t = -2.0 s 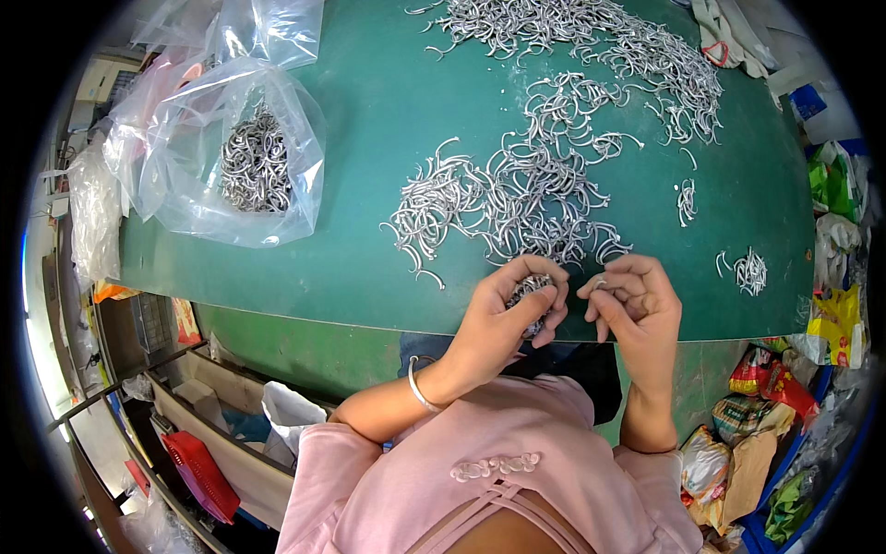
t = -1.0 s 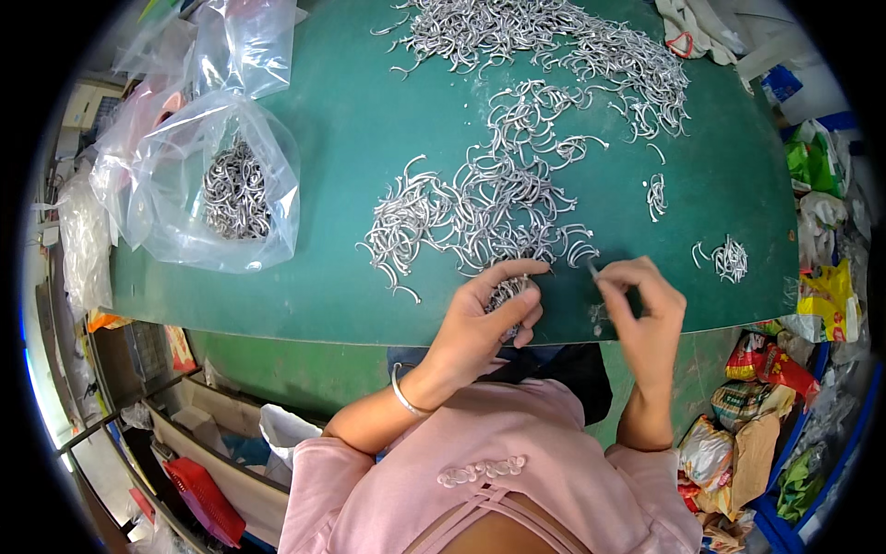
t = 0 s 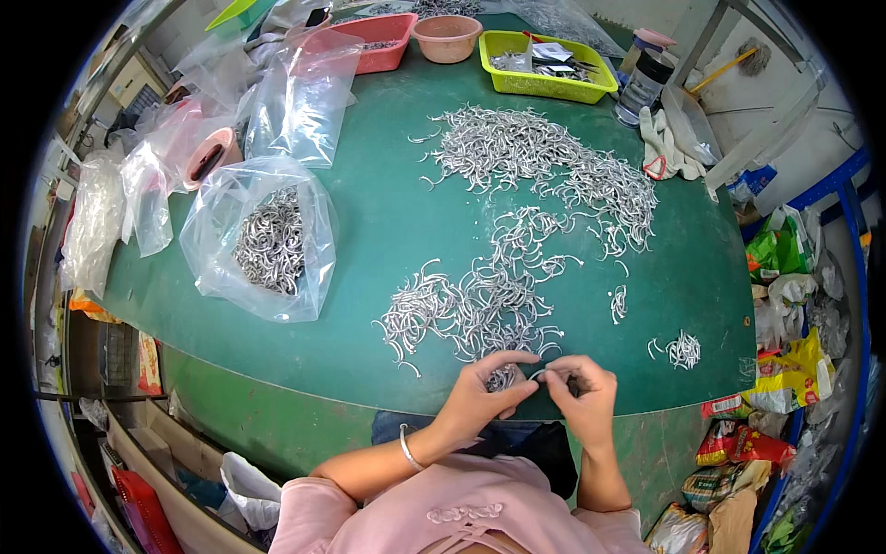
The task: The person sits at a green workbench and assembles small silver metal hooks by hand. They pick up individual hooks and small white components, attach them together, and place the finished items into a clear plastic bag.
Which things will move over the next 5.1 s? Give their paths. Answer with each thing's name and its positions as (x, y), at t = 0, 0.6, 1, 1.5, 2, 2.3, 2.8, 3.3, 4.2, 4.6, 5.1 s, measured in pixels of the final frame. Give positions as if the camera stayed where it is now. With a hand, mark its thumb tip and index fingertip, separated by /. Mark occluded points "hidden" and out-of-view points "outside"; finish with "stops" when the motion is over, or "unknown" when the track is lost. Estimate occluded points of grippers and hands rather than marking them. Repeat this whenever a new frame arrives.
handful of silver hooks: (505, 377) (486, 377) (483, 376) (493, 379) (487, 373) (479, 369) (474, 371) (474, 371) (259, 243) hidden hidden
left hand: (531, 382)/(537, 368) (506, 367)/(509, 380) (507, 366)/(516, 367) (520, 381)/(525, 369) (513, 364)/(518, 369) (504, 363)/(512, 364) (501, 365)/(508, 364) (502, 365)/(508, 366) (243, 225)/(247, 211) (248, 220)/(239, 200) (443, 404)/(439, 375)
right hand: (547, 374)/(550, 369) (573, 361)/(574, 352) (570, 357)/(574, 352) (562, 363)/(564, 360) (614, 282)/(637, 248) (601, 228)/(628, 195) (539, 310)/(540, 284) (581, 236)/(582, 231) (583, 315)/(583, 311) (557, 360)/(555, 354) (469, 390)/(463, 382)

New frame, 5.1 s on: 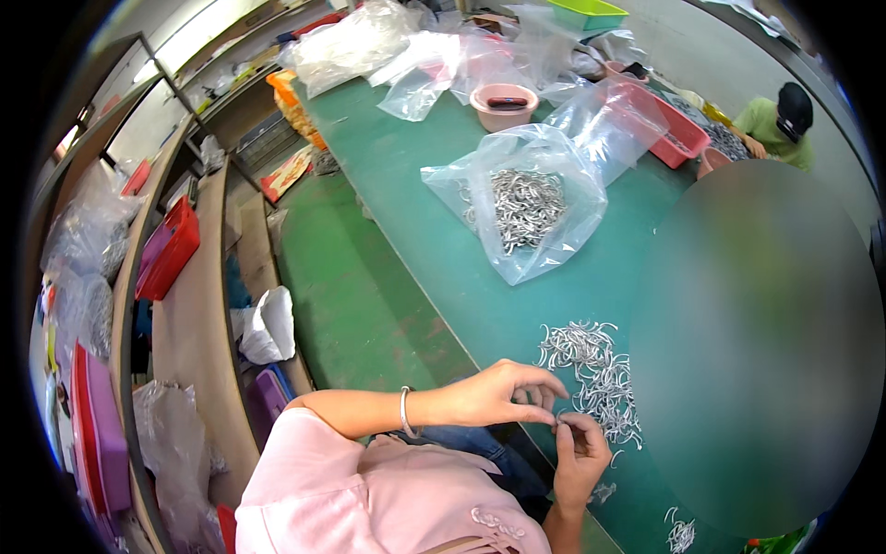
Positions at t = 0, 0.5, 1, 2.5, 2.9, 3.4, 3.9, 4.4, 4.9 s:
pile of silver hooks: (598, 374) (598, 374) (598, 374) (598, 374) (598, 374) (598, 374) (598, 374) (598, 374) (612, 385)
left hand: (550, 419)/(563, 399) (409, 352)/(411, 347) (106, 259)/(106, 261) (66, 240)/(61, 240) (199, 155)/(193, 143) (482, 255)/(473, 204) (492, 245)/(488, 218) (480, 260)/(460, 214) (570, 388)/(606, 367)
right hand: (558, 428)/(561, 419) (491, 409)/(490, 390) (451, 415)/(448, 410) (524, 189)/(539, 188) (545, 190)/(548, 189) (535, 203)/(543, 196) (503, 224)/(520, 187) (537, 291)/(540, 265) (571, 445)/(594, 415)

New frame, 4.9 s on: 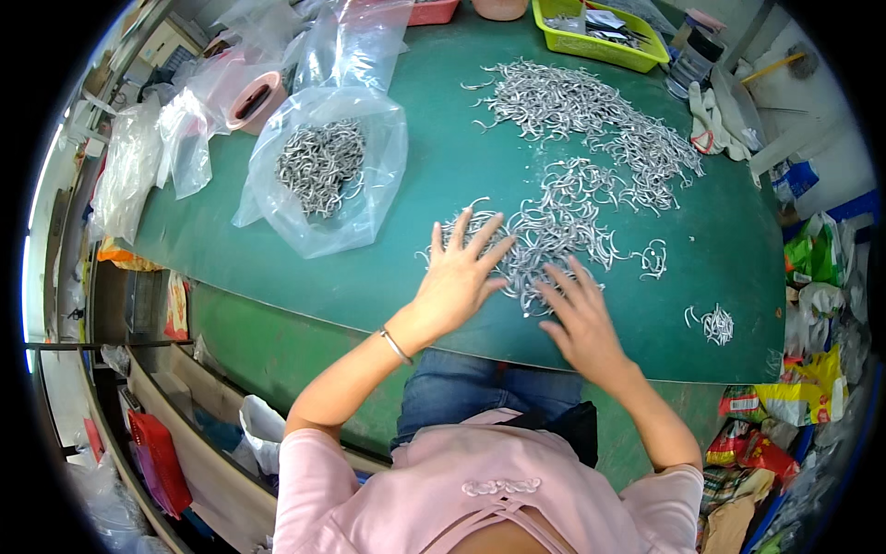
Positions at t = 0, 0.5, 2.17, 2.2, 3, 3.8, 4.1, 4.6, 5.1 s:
pile of silver hooks: (533, 247) (523, 248) (523, 262) (523, 262) (522, 247) (509, 233) stops
curved silver hook: hidden hidden hidden hidden hidden (533, 276) (537, 282) (555, 301) (545, 270)
left hand: (496, 282)/(511, 238) (549, 279)/(565, 248) (610, 200)/(619, 175) (609, 203)/(616, 181) (534, 291)/(558, 258) (534, 278)/(543, 268) (536, 284)/(545, 270) (551, 305)/(559, 296) (547, 254)/(550, 255)
right hand: (541, 329)/(536, 288) (560, 325)/(569, 277) (652, 191)/(664, 175) (645, 195)/(656, 178) (648, 194)/(655, 190) (599, 215)/(601, 191) (592, 276)/(589, 255) (568, 310)/(570, 300) (584, 301)/(582, 289)

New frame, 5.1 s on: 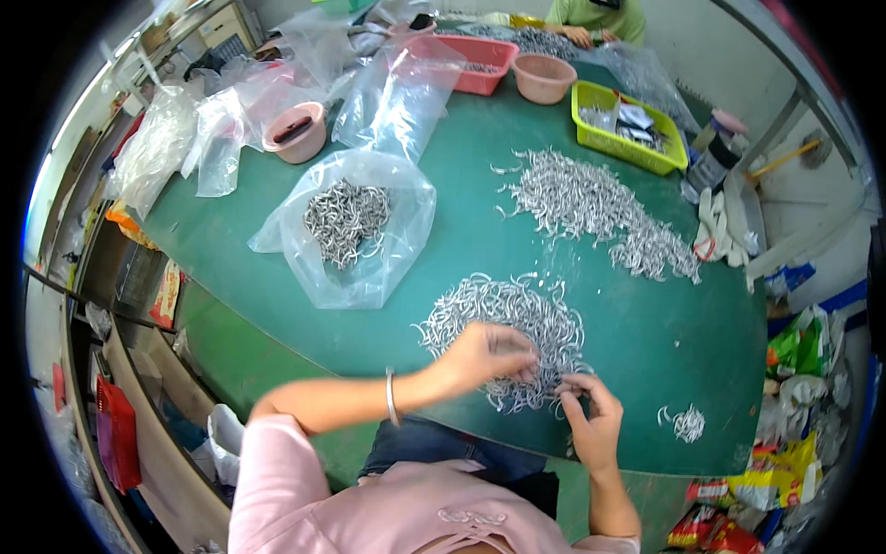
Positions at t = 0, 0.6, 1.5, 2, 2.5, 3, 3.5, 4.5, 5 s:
left hand: (536, 350)/(539, 349) (568, 147)/(569, 152) (507, 390)/(526, 367) (515, 407)/(534, 383) (529, 416)/(533, 416) (526, 403)/(534, 406) (537, 404)/(549, 397) (537, 426)/(552, 432) (534, 420)/(546, 420)
right hand: (563, 394)/(563, 383) (573, 394)/(572, 384) (587, 332)/(590, 312) (598, 361)/(602, 357) (555, 419)/(550, 416) (589, 384)/(591, 378) (551, 424)/(554, 413) (576, 409)/(585, 394) (551, 436)/(557, 430)

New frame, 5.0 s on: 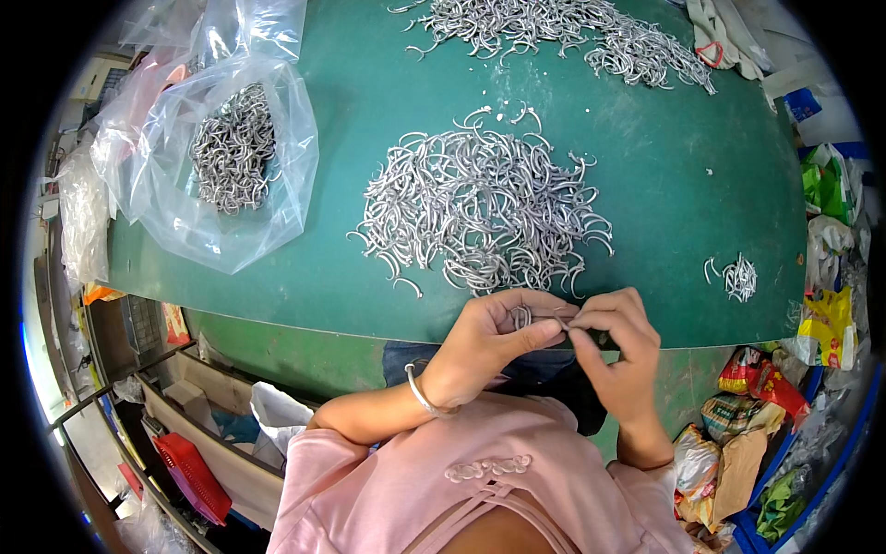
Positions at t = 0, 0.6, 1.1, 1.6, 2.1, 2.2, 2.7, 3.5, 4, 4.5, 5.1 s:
small bunch of silver hooks: (523, 317) (510, 317) (512, 327) (513, 321) (510, 297) (510, 299) (509, 306) (508, 307) (527, 289) (524, 296) (500, 303)
left hand: (547, 314)/(564, 307) (532, 316)/(550, 310) (532, 324)/(551, 322) (544, 323)/(555, 310) (519, 286)/(534, 299) (520, 291)/(536, 303) (533, 305)/(551, 293) (528, 309)/(545, 295) (560, 287)/(567, 276) (547, 299)/(565, 285) (507, 276)/(527, 272)
right hand: (575, 329)/(581, 321) (580, 313)/(586, 302) (588, 282)/(593, 269) (589, 313)/(593, 305) (584, 288)/(581, 264) (579, 295)/(575, 272) (576, 303)/(579, 302) (597, 282)/(602, 273) (571, 296)/(575, 286) (582, 300)/(578, 291) (569, 263)/(580, 254)

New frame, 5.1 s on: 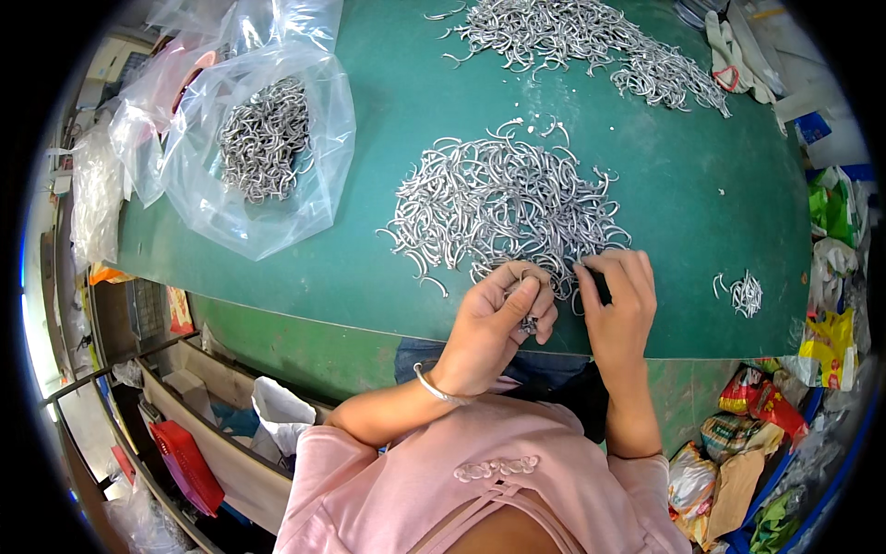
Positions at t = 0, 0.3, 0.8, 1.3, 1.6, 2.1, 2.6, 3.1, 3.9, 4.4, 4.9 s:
small bunch of silver hooks: (523, 305) (532, 301) (541, 312) (539, 319) (535, 297) (527, 308) (530, 300) (527, 298) (541, 297) (530, 311) (536, 301)
left hand: (532, 279)/(549, 277) (555, 300)/(571, 286) (555, 290)/(571, 287) (552, 286)/(577, 289) (556, 288)/(574, 291) (539, 282)/(561, 282) (564, 303)/(566, 292) (549, 290)/(567, 281) (563, 295)/(573, 293) (548, 283)/(570, 294) (559, 296)/(575, 285)
right hand: (586, 271)/(597, 263) (596, 307)/(603, 297) (605, 255)/(611, 238) (607, 252)/(614, 242) (589, 302)/(599, 292) (617, 236)/(619, 223) (576, 308)/(583, 285) (615, 268)/(621, 261) (588, 311)/(592, 302) (601, 277)/(611, 263) (581, 315)/(589, 303)

